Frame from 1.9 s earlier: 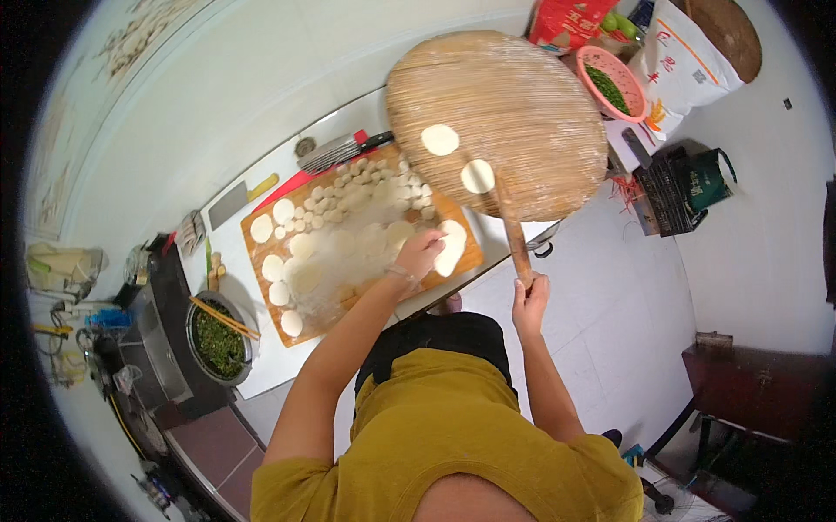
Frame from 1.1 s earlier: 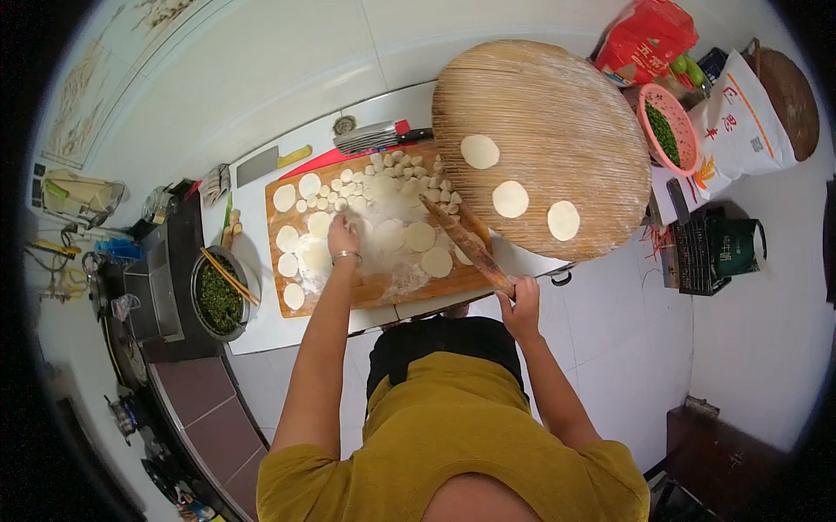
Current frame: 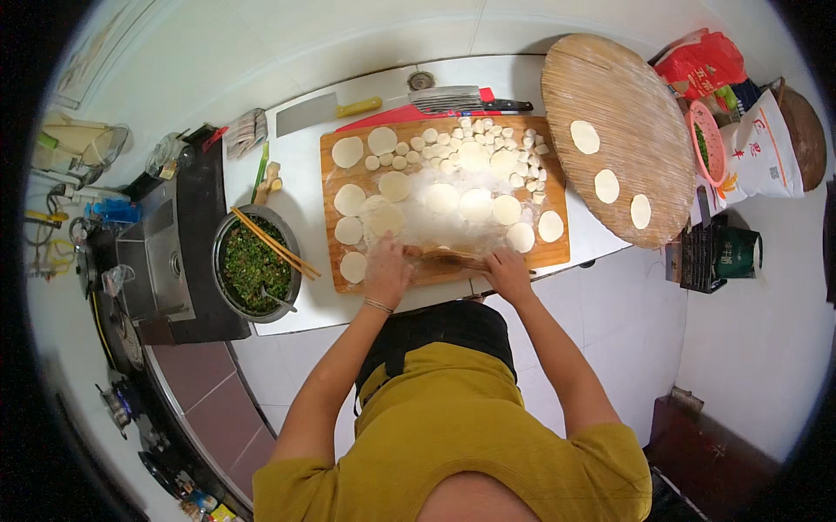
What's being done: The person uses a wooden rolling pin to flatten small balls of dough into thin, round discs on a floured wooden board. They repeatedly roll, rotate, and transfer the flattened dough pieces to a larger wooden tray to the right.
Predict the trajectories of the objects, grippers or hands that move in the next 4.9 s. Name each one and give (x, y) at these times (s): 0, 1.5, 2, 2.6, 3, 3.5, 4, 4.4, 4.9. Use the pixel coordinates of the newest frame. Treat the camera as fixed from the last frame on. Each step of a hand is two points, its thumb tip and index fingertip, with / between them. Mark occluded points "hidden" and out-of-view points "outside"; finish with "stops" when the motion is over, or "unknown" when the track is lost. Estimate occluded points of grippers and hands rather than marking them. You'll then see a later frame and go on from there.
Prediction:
wooden rolling pin: (447, 257) (462, 226) (471, 227) (461, 232) (466, 226) (462, 231) (445, 259) (439, 269) (441, 253)
flat round dough disc: (441, 254) (448, 265) (421, 247) (372, 215) (398, 213) (414, 238) (440, 259) stops
left hand: (410, 265)/(398, 241) (448, 266)/(441, 249) (420, 243)/(412, 241) (374, 219)/(366, 218) (402, 214)/(392, 213) (426, 263)/(410, 230) (421, 272)/(402, 242) (416, 280)/(402, 247) (415, 273)/(398, 239)
right hand: (484, 272)/(487, 258) (501, 261)/(504, 259) (506, 266)/(509, 262) (497, 268)/(502, 266) (502, 263)/(507, 263) (499, 266)/(505, 266) (483, 272)/(491, 258) (473, 276)/(477, 248) (473, 260)/(478, 230)

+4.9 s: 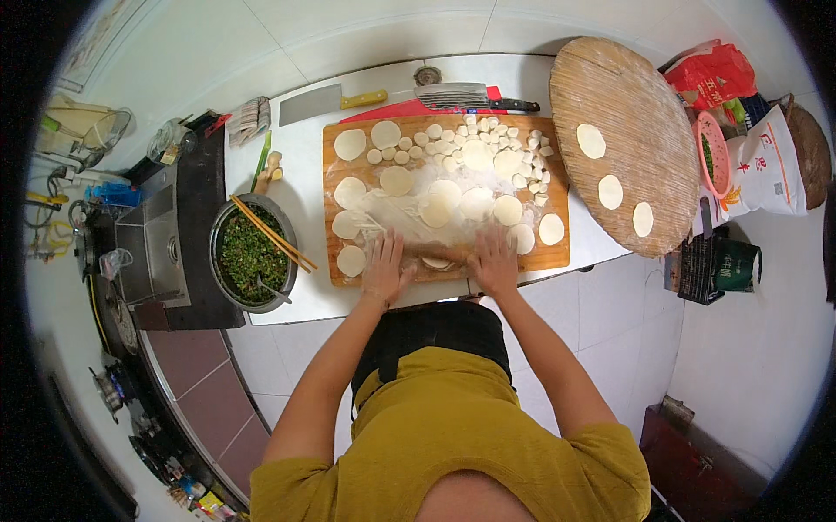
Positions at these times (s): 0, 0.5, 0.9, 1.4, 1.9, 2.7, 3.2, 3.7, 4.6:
wooden rolling pin: (440, 251) (442, 246) (465, 224) (440, 240) (441, 241) (455, 227) (441, 244) (434, 264) (514, 222)
left hand: (413, 269)/(397, 234) (417, 254)/(397, 222) (445, 265)/(438, 241) (410, 246)/(385, 218) (416, 242)/(392, 211) (442, 271)/(437, 243) (411, 248)/(390, 218) (410, 270)/(390, 239) (423, 244)/(415, 237)
right hand: (472, 258)/(479, 229) (482, 271)/(483, 253) (504, 267)/(510, 253) (472, 230)/(470, 204) (477, 239)/(479, 209) (503, 259)/(506, 247) (468, 238)/(474, 208) (466, 264)/(467, 233) (541, 274)/(545, 264)

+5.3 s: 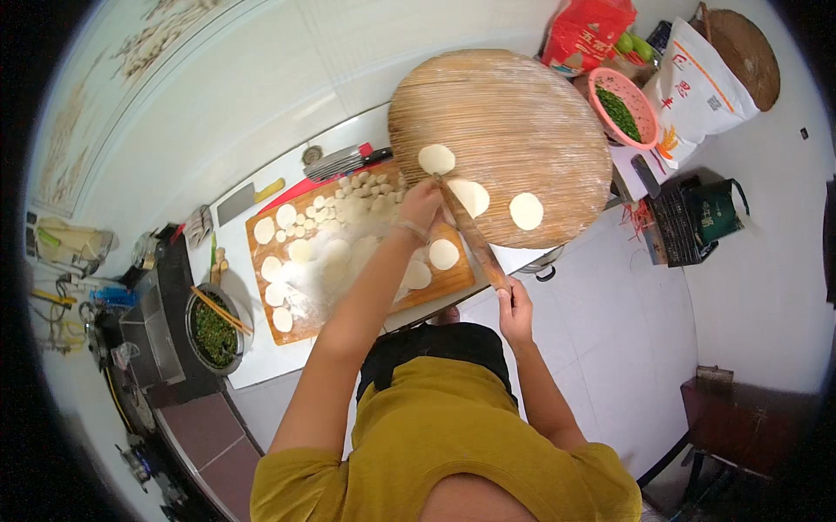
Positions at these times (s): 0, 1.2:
wooden rolling pin: (472, 235) (368, 267)
flat round dough disc: (457, 196) (477, 162)
left hand: (445, 189)/(449, 183) (297, 251)/(295, 237)
right hand: (500, 290)/(501, 279) (403, 309)/(409, 300)

